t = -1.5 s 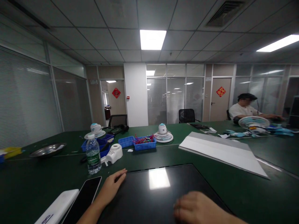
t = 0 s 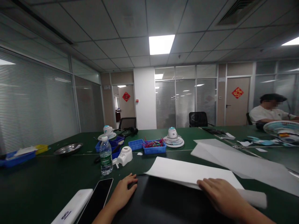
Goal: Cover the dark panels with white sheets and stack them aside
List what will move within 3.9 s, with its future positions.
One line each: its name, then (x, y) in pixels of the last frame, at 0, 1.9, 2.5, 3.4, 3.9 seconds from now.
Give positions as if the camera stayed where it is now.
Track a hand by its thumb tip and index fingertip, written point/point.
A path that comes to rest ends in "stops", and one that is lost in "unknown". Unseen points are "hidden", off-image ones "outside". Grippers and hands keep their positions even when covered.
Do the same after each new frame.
dark glossy panel: (159, 204) (169, 203) (179, 206) hidden hidden
opaque white sheet: (192, 174) (168, 200) (181, 203) (187, 192) (187, 192)
translucent white sheet: (243, 164) (243, 164) (240, 162) (167, 199) (170, 202)
left hand: (136, 185)/(139, 181) (135, 184)/(137, 173) (139, 182)/(139, 176) (136, 182)/(136, 176) (129, 169)/(132, 171)
right hand: (209, 190)/(199, 184) (201, 204)/(191, 194) (238, 171)/(241, 176) (204, 205)/(205, 212) (210, 185)/(214, 191)

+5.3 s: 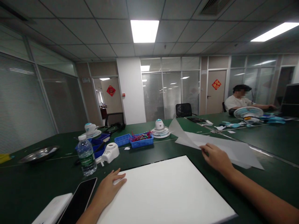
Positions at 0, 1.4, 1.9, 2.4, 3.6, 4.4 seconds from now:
translucent white sheet: (206, 143) (159, 192) (161, 191) (162, 189) hidden hidden
translucent grayish sheet: (236, 150) (236, 150) (236, 150) (221, 147) (159, 191) (160, 189)
left hand: (126, 179)/(125, 175) (114, 170)/(117, 167) (117, 178)/(120, 168) (119, 178)/(119, 167) (115, 177)/(117, 168) (119, 178)/(121, 170)

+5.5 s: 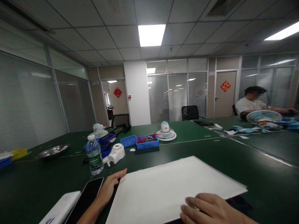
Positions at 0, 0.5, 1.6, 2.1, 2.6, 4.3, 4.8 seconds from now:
dark glossy panel: (175, 196) (173, 192) (248, 159) (210, 179) (173, 198) (169, 189) (168, 189)
translucent grayish sheet: (171, 187) (171, 175) hidden hidden (268, 162) (170, 187) (173, 184)
left hand: (122, 178)/(128, 172) (132, 185)/(135, 176) (127, 178)/(127, 171) (126, 177)/(128, 170) (127, 174)/(130, 170) (131, 184)/(124, 168) (131, 184)/(129, 171)
right hand: (192, 221)/(181, 214) (198, 190)/(193, 182) (227, 133)/(232, 134) unknown

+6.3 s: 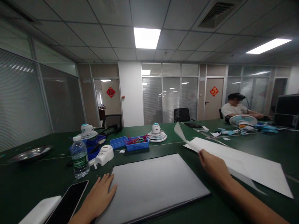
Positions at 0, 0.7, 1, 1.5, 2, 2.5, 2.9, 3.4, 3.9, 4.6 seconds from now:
opaque white sheet: (248, 167) (248, 167) (248, 167) (248, 167) (248, 167) (248, 167) (233, 160) (227, 160) (146, 182) (148, 184)
translucent white sheet: (229, 160) (229, 160) (232, 160) (223, 160) (148, 182) (149, 183) (150, 183) (152, 183) hidden hidden
translucent white sheet: (215, 158) (151, 185) (151, 184) (173, 180) (196, 176) hidden hidden hidden hidden hidden
right hand: (201, 157)/(201, 158) (170, 200)/(160, 190) (212, 159)/(210, 154) (209, 161)/(205, 158) (170, 200)/(164, 196) (166, 213)/(156, 203) (203, 160)/(201, 152) (213, 158)/(211, 157) (167, 206)/(163, 205) (183, 172)/(183, 162)

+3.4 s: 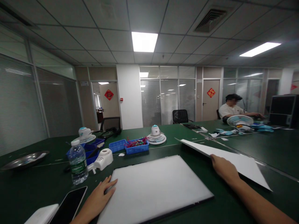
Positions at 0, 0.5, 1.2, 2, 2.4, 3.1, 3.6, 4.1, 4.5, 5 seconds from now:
dark glossy panel: (154, 190) hidden hidden hidden hidden (154, 194) (156, 191) (174, 167) (210, 161) (216, 154)
opaque white sheet: (227, 160) (150, 185) (150, 187) (148, 186) (148, 186) (149, 176) (151, 177) (171, 157) (199, 142) hidden
left hand: (115, 187)/(117, 179) (113, 184)/(114, 177) (114, 190)/(115, 178) (115, 187)/(115, 177) (115, 185)/(116, 179) (116, 192)/(117, 176) (114, 191)/(117, 177) (114, 190)/(113, 177) (113, 190)/(113, 179) (111, 191)/(113, 183)
right hand: (213, 159)/(211, 157) (169, 210)/(165, 208) (184, 174)/(184, 163) outside/(163, 191) (171, 212)/(166, 206) (186, 195)/(174, 189) (179, 189)/(172, 184) (197, 163)/(189, 159) (213, 147)/(209, 146) (214, 139)/(208, 136)

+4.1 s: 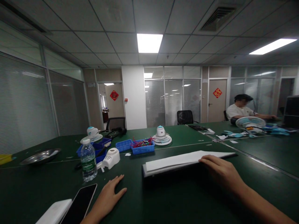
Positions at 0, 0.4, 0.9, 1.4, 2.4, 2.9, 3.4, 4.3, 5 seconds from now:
dark glossy panel: (185, 170) (222, 165) (228, 157) (227, 156) (230, 156) (203, 189) (163, 199) (164, 197) (171, 167)
opaque white sheet: (182, 159) (210, 145) hidden hidden hidden (234, 147) stops
translucent grayish sheet: hidden hidden hidden hidden hidden hidden (244, 179) (230, 162) (164, 197)
left hand: (125, 189)/(123, 176) (124, 189)/(123, 179) (123, 190)/(123, 183) (121, 191)/(122, 182) (122, 189)/(122, 181) (123, 184)/(123, 179) (119, 176)/(121, 176) (125, 186)/(126, 180) (121, 191)/(123, 177)
right hand: (210, 166)/(200, 162) (225, 150)/(221, 149) (227, 142)/(219, 139) (225, 140)/(217, 139) (228, 140)/(218, 137) (216, 171)/(199, 163) (180, 217)/(182, 209) (218, 157)/(218, 159) unknown

